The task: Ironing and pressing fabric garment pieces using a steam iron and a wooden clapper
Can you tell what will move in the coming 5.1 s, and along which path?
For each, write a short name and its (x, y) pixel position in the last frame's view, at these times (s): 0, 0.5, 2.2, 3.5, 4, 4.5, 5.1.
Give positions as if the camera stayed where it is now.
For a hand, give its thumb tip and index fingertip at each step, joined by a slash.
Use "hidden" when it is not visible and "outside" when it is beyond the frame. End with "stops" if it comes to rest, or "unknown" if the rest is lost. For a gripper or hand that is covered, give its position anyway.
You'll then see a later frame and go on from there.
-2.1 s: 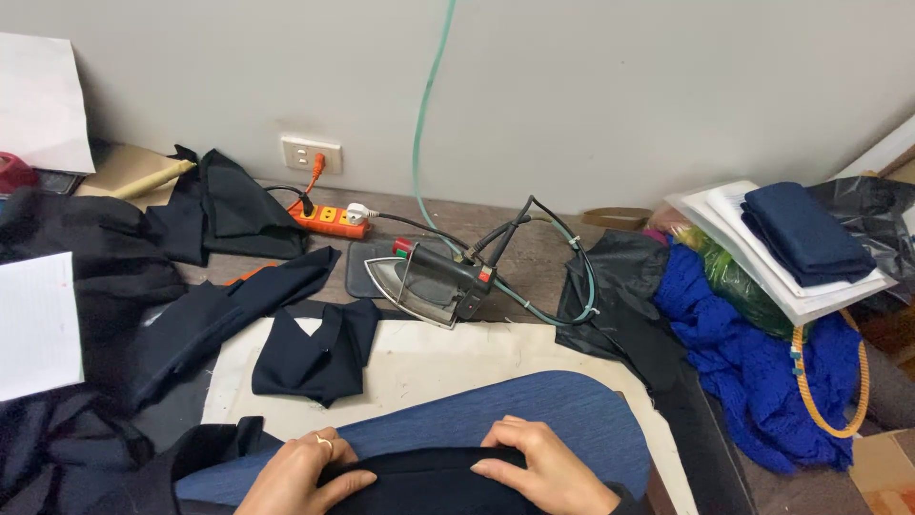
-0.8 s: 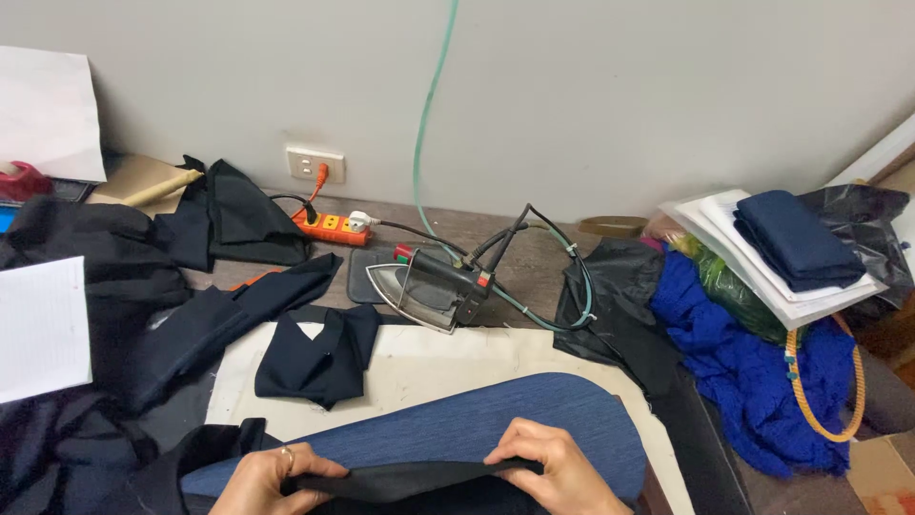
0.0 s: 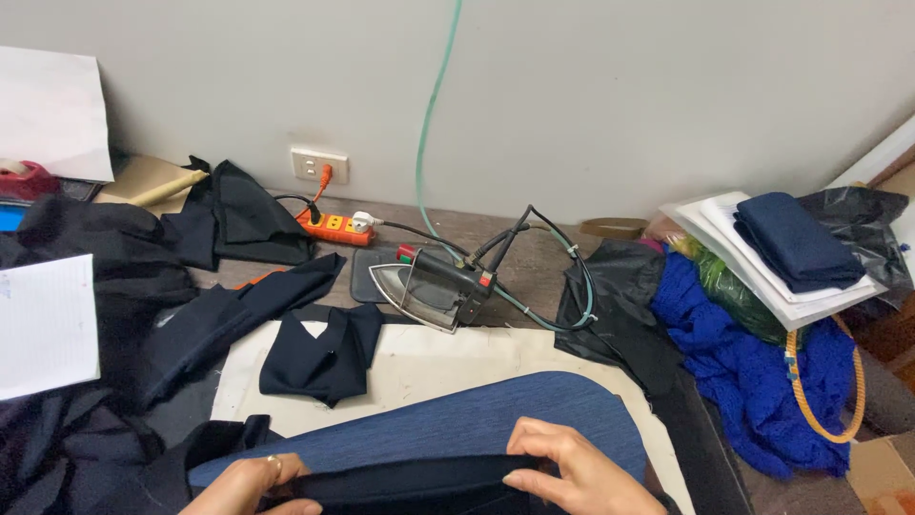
dark navy garment piece: (415, 486) (264, 391) (353, 459) hidden (318, 477) (324, 466) (330, 453)
steam iron: (432, 290) (432, 290) (432, 290) (431, 302) (424, 303) (480, 295) (611, 509)
left hand: (322, 507)/(330, 490) (183, 304)/(205, 275) unknown
right hand: (503, 479)/(523, 482) (498, 347)/(495, 344) (514, 512)/(504, 484) (468, 306)/(465, 286) (398, 281)/(415, 290) (468, 272)/(499, 283) outside/(639, 509)

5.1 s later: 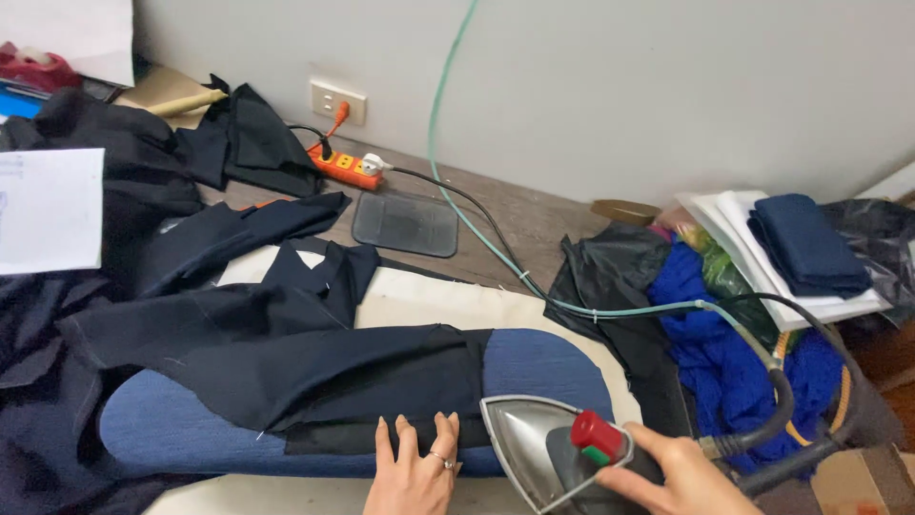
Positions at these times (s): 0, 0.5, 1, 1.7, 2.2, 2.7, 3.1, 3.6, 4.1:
dark navy garment piece: (322, 375) (322, 375) (322, 375) (302, 369) stops
steam iron: (579, 458) (534, 460) (444, 459) (373, 453) (362, 448) (370, 437) (365, 432) (368, 435) (367, 439)
left hand: (459, 460)/(453, 414) (426, 461)/(421, 423) (339, 469)/(333, 427) (273, 442)/(268, 418) (275, 428)/(281, 426) (270, 423)/(277, 423) (282, 422)/(275, 423) (278, 429)/(291, 421) (265, 428)/(262, 438)
right hand: (601, 472)/(605, 461) (542, 485)/(564, 456) (462, 492)/(499, 453) (388, 482)/(437, 432) (379, 478)/(426, 431) (395, 476)/(438, 430) (391, 478)/(435, 434) stops

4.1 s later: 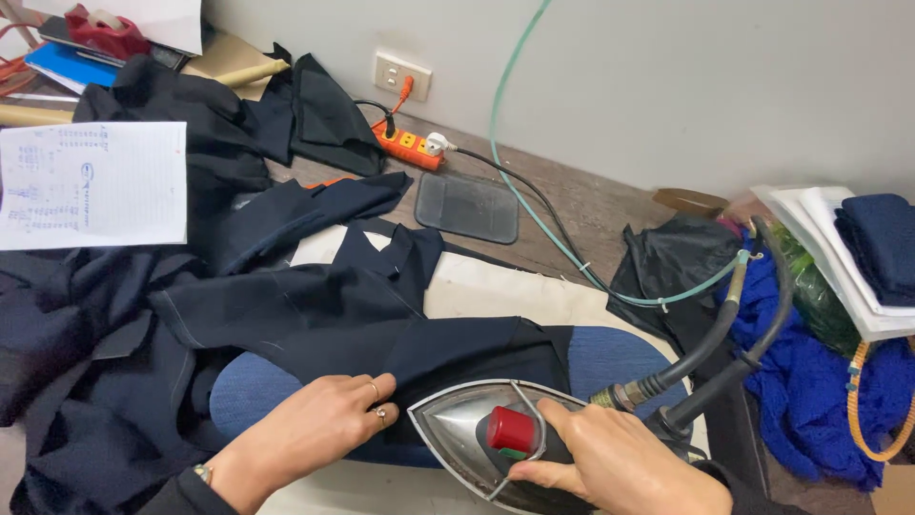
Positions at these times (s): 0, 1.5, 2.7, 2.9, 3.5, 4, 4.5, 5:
left hand: (372, 413)/(371, 423) (385, 445)/(392, 424) (396, 415)/(396, 417) (385, 430)/(407, 417) (395, 415)/(401, 393) (396, 416)/(384, 437) (389, 418)/(398, 410) (396, 404)/(390, 420)

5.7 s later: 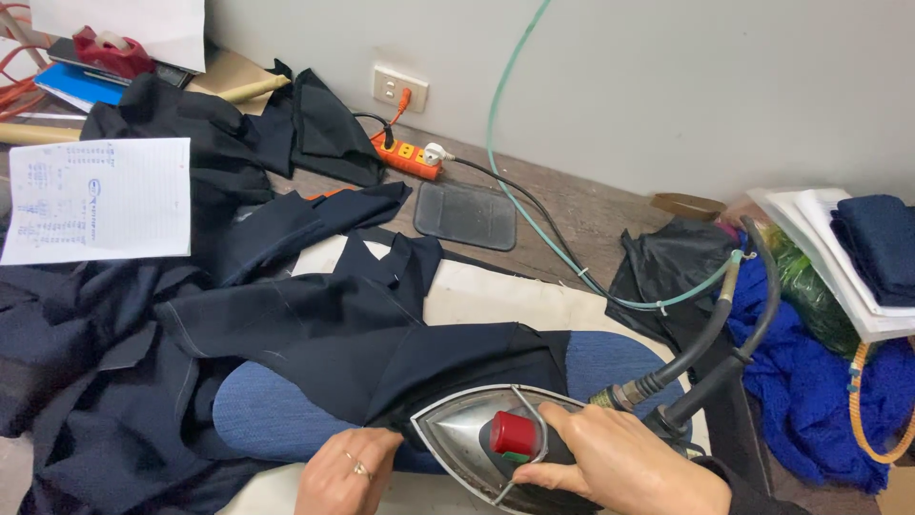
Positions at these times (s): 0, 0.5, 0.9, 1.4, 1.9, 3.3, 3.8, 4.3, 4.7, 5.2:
steam iron: (509, 445) (508, 443) (497, 444) (469, 442) (490, 440) (548, 244) (486, 233) stops
wooden clapper block: hidden hidden hidden hidden hidden hidden hidden (673, 440) (715, 423) (549, 431)
left hand: (395, 446)/(400, 437) (376, 435)/(390, 419) (375, 455)/(387, 423) (326, 413)/(345, 403) (375, 421)/(355, 397) unknown
right hand: (515, 479)/(549, 437) (515, 474)/(551, 436) (502, 474)/(543, 438) (472, 479)/(519, 436) (503, 473)/(546, 433) (539, 204)/(559, 219) (482, 200)/(494, 208) (669, 464)/(687, 431) (697, 445)/(724, 436) (543, 456)/(541, 394)

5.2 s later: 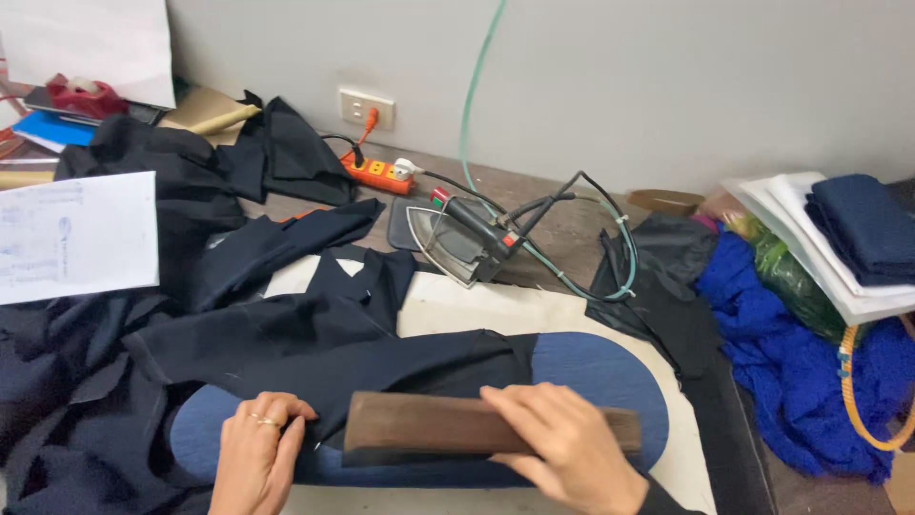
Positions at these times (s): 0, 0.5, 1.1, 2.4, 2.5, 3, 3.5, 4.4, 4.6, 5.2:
dark navy garment piece: (346, 375) (341, 370) (361, 375) (361, 378) (361, 374) (354, 371) (345, 365) (571, 446) (301, 398) (342, 401)
wooden clapper block: (486, 429) (469, 430) (687, 391) (673, 451) stops
left hand: (300, 422)/(315, 418) (300, 424)/(312, 419) (309, 424)/(314, 412) (290, 433)/(315, 409) (280, 432)/(305, 402) (275, 401)/(298, 367) (256, 370)/(272, 353) (101, 393)/(105, 391) (134, 400)/(111, 424) (268, 376)/(270, 354)
right hand: (495, 457)/(490, 394) (468, 458)/(449, 400) (683, 429)/(706, 388) (530, 433)/(498, 418) (526, 429)/(500, 413) (517, 410)/(495, 396) (512, 406)/(481, 379) (504, 442)/(485, 436) (451, 408)/(442, 391) (438, 394)/(437, 405)

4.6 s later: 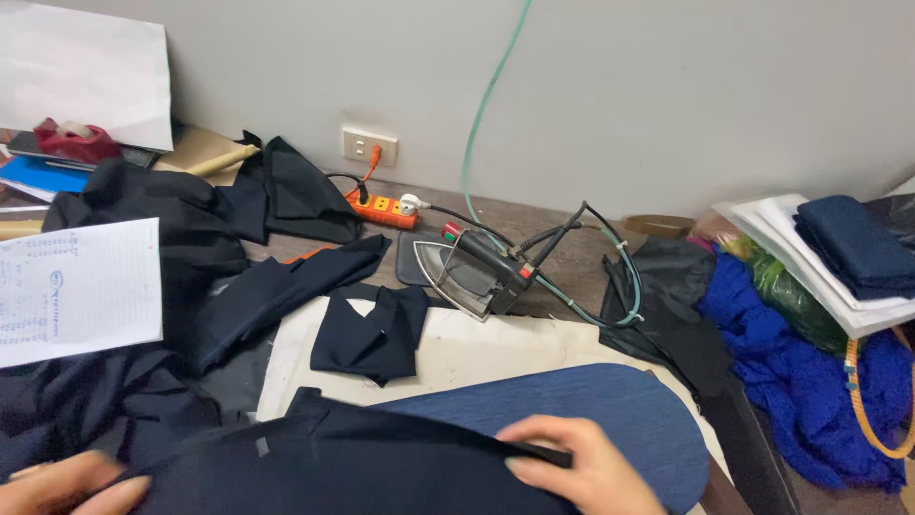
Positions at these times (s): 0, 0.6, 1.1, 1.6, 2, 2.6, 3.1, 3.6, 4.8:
dark navy garment piece: (343, 465) (384, 463) (403, 463) (400, 459) (398, 463) (396, 470) (402, 468) (402, 476) (400, 486)
left hand: (150, 481)/(124, 513) (300, 441)/(299, 415) (344, 452)/(334, 431) (324, 419)/(322, 408) (329, 439)/(340, 430) (326, 453)/(344, 422) (336, 447)/(348, 436) (325, 461)/(338, 439) (323, 462)/(331, 454)
right hand: (511, 466)/(496, 446) (486, 448)/(484, 459) (490, 462)/(489, 454) (510, 445)/(483, 429) (489, 461)/(479, 444) (494, 465)/(485, 440) (494, 467)/(487, 442) stops

